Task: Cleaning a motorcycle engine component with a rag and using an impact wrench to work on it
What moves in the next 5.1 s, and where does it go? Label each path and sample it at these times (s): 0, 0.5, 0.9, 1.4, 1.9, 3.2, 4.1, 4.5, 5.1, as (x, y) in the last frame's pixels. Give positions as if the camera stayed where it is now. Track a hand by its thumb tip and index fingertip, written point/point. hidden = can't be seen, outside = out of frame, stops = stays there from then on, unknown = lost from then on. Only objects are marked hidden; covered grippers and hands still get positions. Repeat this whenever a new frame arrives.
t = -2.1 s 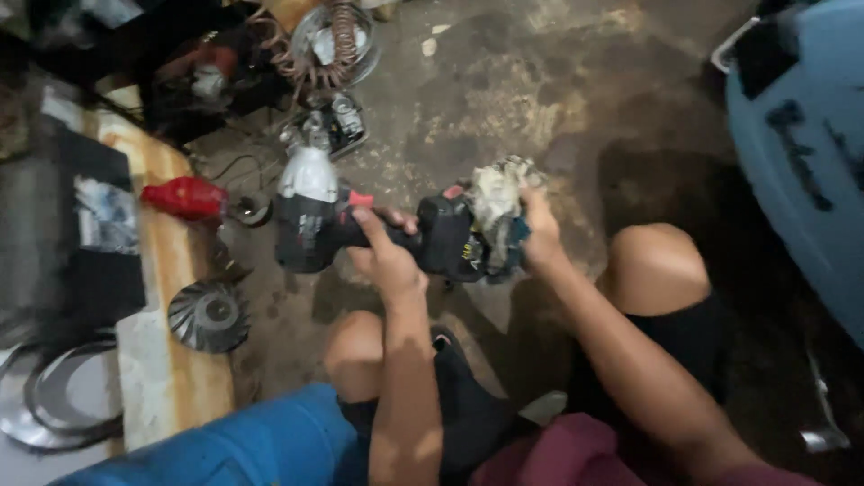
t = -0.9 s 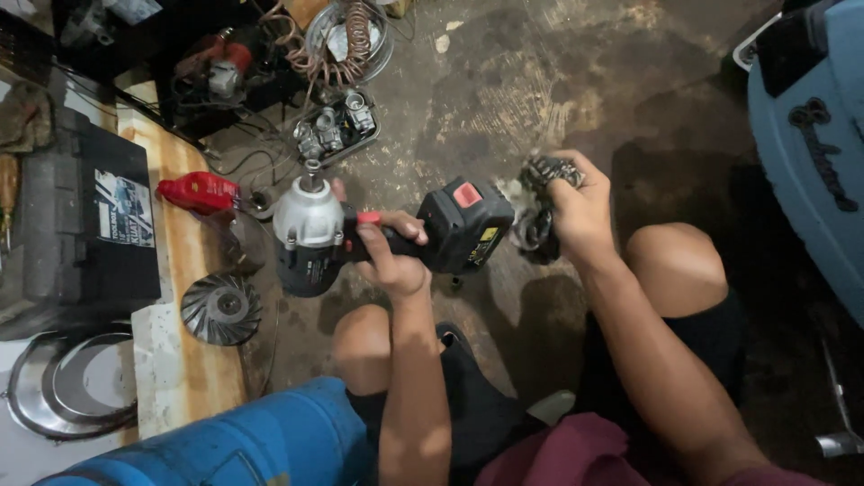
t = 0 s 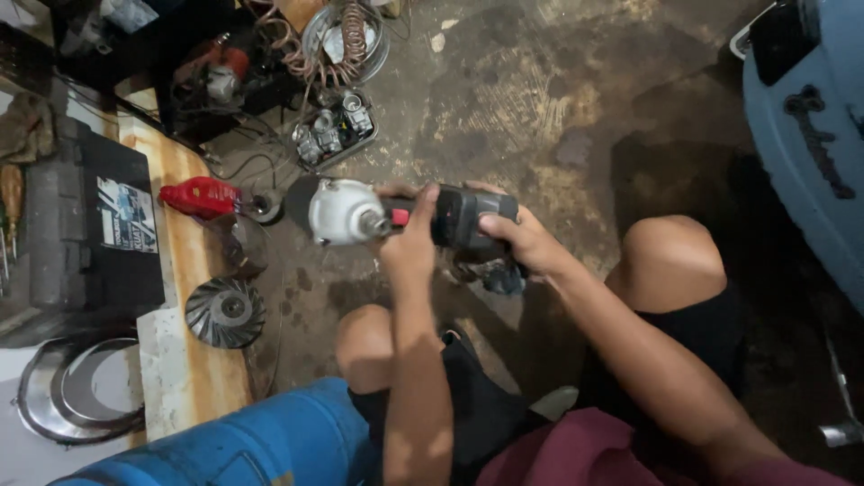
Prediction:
black and silver cordless impact wrench: (371, 216) (340, 240) (334, 239) (334, 228) (307, 234) (349, 223) (364, 196) (389, 187) (397, 192)
black battery pack with red button: (486, 223) (465, 216) (464, 216) (471, 212) (524, 186) (528, 259) (508, 266) stops
dirty patterned rag: (489, 274) (471, 279) (467, 282) (472, 278) (515, 245) (534, 298) (518, 163) (447, 221) (512, 186)
left hand: (445, 182)/(396, 184) (363, 196)/(380, 209) (351, 194)/(381, 212) (342, 180)/(365, 193) (306, 197)/(333, 220) (361, 200)/(368, 214) (384, 175)/(382, 187) (431, 181)/(398, 203) (429, 183)/(415, 186)
right hand: (479, 219)/(475, 194) (452, 259)/(473, 176) (450, 262)/(475, 178) (458, 265)/(480, 181) (557, 195)/(533, 179) (541, 263)/(555, 273) (501, 183)/(536, 136) (433, 229)/(431, 206) (540, 121)/(521, 126)

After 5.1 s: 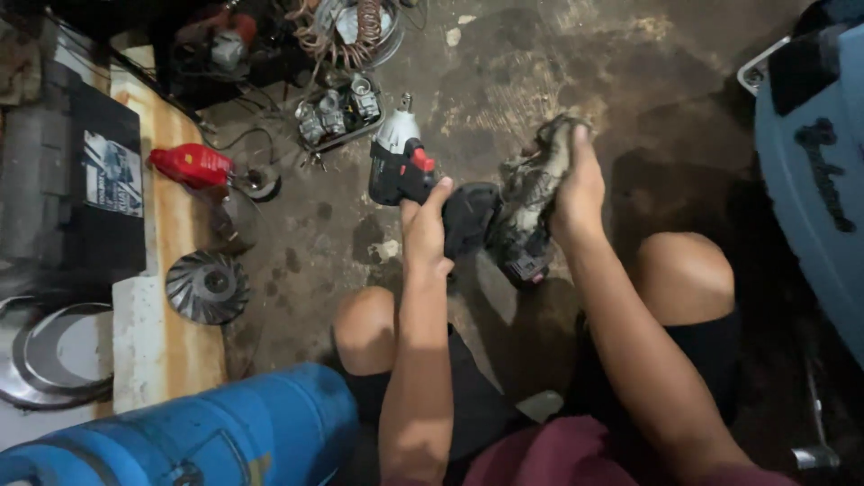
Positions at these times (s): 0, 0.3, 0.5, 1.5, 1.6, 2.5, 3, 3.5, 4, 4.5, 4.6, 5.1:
black and silver cordless impact wrench: (412, 180) (408, 180) (422, 184) (394, 179) (391, 182) (398, 179) (374, 172) (391, 164) (374, 174) (380, 172) (379, 173) (390, 162)
dirty patterned rag: (536, 186) (538, 171) (503, 197) (529, 186) (517, 194) (495, 223) (483, 251) (492, 228) (479, 222) (487, 222) (485, 222) (505, 255)
left hand: (447, 175)/(430, 176) (428, 167)/(432, 184) (441, 173)/(443, 189) (412, 167)/(415, 180) (409, 168)/(413, 183) (417, 165)/(422, 177) (393, 159)/(399, 169) (417, 175)/(420, 181) (405, 177)/(400, 183) (409, 171)/(399, 175) (408, 172)/(399, 176) (440, 169)/(400, 151)
right hand: (576, 123)/(551, 126) (591, 140)/(539, 124) (504, 190)/(484, 185) (527, 168)/(540, 148) (509, 180)/(524, 168) (485, 212)/(488, 213) (476, 237)/(477, 238) (482, 235)/(491, 218) (469, 233)/(466, 203) (477, 227)/(470, 211) (478, 226)/(471, 216) (505, 212)/(496, 203)

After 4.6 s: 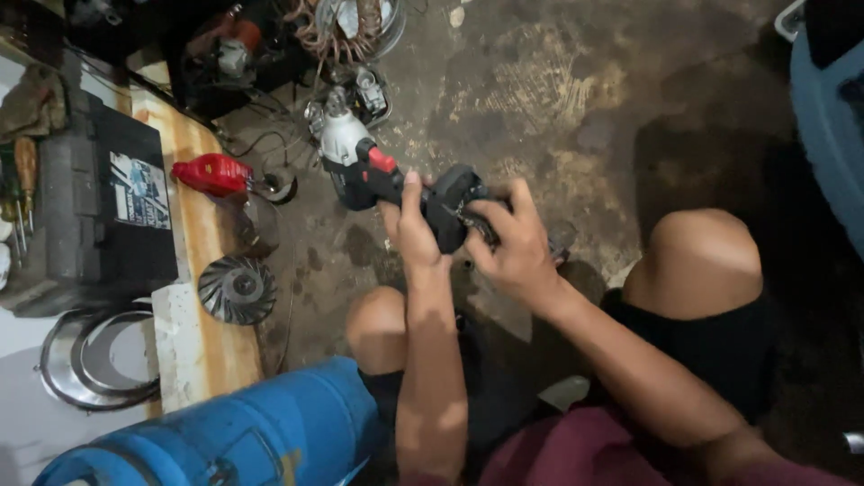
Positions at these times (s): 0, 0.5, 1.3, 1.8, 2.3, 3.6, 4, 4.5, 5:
black and silver cordless impact wrench: (378, 175) (385, 165) (387, 167) (387, 164) (431, 161) (547, 174) (547, 192) (532, 225) (472, 195)
dirty patterned rag: (483, 219) (507, 251) (519, 207) (516, 208) (576, 180) hidden (505, 210) (501, 262) (585, 166)
left hand: (406, 172)/(399, 176) (436, 167)/(396, 152) (416, 184)/(412, 165) (417, 181)/(415, 165) (475, 180)/(421, 174) (528, 229)/(504, 163) (468, 181)/(471, 163) (508, 194)/(507, 226) (434, 169)/(440, 167)
right hand: (477, 224)/(468, 214) (504, 207)/(494, 198) (508, 202)/(510, 168) (509, 202)/(507, 168) (603, 145)/(592, 122) (519, 190)/(523, 166) (551, 226)/(525, 185) (534, 258)/(518, 234) (591, 154)/(576, 113)

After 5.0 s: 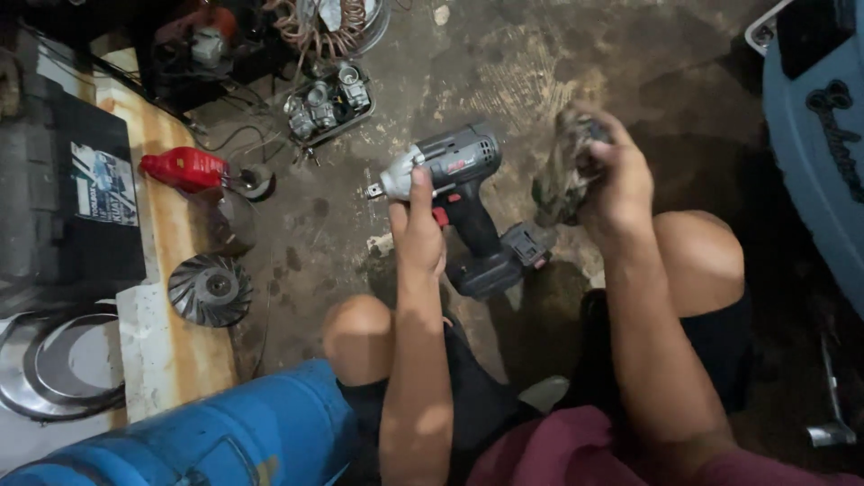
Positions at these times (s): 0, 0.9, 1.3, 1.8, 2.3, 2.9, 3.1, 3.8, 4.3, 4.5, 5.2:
black and silver cordless impact wrench: (456, 192) (465, 217) (479, 223) (462, 219) (459, 216) (459, 225) (453, 223) (460, 239) (459, 233) (467, 236) (469, 212)
dirty patterned rag: (570, 165) (505, 190) (522, 191) (557, 177) (512, 173) (504, 182) (507, 173) (478, 192) (475, 186) (492, 192) (557, 172)
left hand: (419, 164)/(424, 162) (440, 184)/(454, 177) (454, 187)/(468, 177) (398, 168)/(423, 167) (421, 189)/(438, 169) (422, 177)/(433, 177) (392, 173)/(412, 182) (435, 167)/(441, 176) (434, 175)/(448, 180) (442, 173)/(441, 174) (402, 162)/(437, 165)
right hand: (577, 153)/(562, 111) (472, 208)/(489, 166) (521, 160)/(513, 177) (594, 145)/(564, 147) (499, 198)/(502, 169) (489, 197)/(491, 185) (521, 174)/(504, 166) (461, 209)/(461, 168) (458, 210)/(460, 179) (473, 186)/(475, 180) (605, 127)/(560, 127)

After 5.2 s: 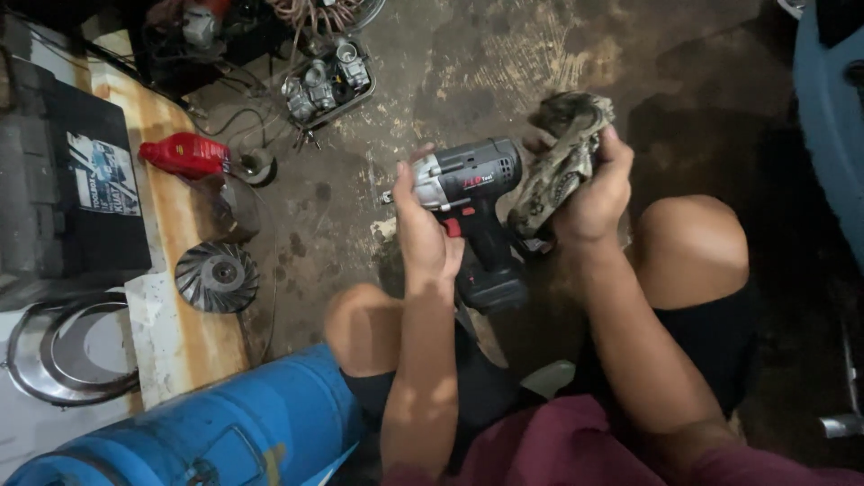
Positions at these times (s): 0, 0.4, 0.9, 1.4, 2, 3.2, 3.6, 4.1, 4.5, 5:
black and silver cordless impact wrench: (468, 203) (464, 197) (459, 197) (460, 200) (456, 213) (452, 230) (456, 230) (454, 234) (437, 239) (432, 232)
dirty patterned rag: (560, 159) (542, 170) (499, 168) (504, 177) (497, 182) (480, 197) (495, 204) (486, 207) (472, 238) (504, 233)
left hand: (396, 151)/(434, 153) (375, 164)/(408, 146) (361, 166)/(417, 149) (371, 163)/(424, 150) (410, 149)/(432, 144) (415, 164)/(427, 151) (414, 176)/(434, 161) (405, 173)/(436, 147) (377, 194)/(418, 154) (352, 212)/(393, 162)
right hand: (612, 110)/(564, 111) (569, 139)/(556, 131) (488, 170)/(496, 148) (485, 178)/(496, 156) (487, 183)/(493, 165) (465, 218)/(442, 190) (490, 213)/(475, 212) (464, 227)/(449, 203) (455, 251)/(433, 227) (518, 218)/(497, 204)

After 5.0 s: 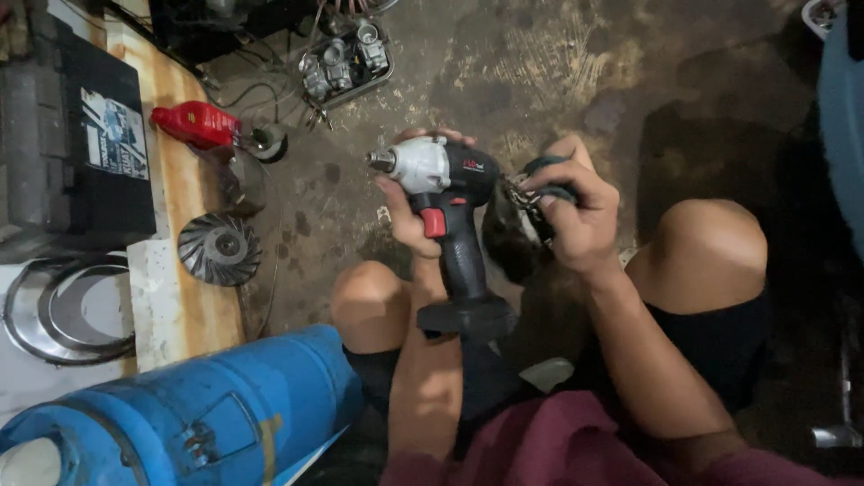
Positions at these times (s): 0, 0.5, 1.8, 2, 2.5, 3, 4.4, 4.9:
black and silver cordless impact wrench: (452, 209) (453, 207) (464, 208) (469, 209) (484, 224) (473, 216) (497, 162) (473, 147)
dirty patterned rag: (524, 216) (490, 207) (541, 174) (540, 171) (534, 169) (558, 172) (504, 249) (539, 169)
left hand: (375, 181)/(420, 135) (379, 186)/(417, 143) (384, 182)/(437, 139) (393, 183)/(446, 140) (421, 186)/(471, 153) (400, 181)/(459, 142) (430, 137)/(444, 140) (407, 134)/(419, 147)
right hand: (539, 201)/(520, 186) (478, 223)/(465, 209) (548, 159)/(548, 147) (541, 163)/(543, 152) (518, 179)/(511, 167) (571, 149)/(562, 149) (515, 175)/(504, 176) (543, 168)/(549, 148)

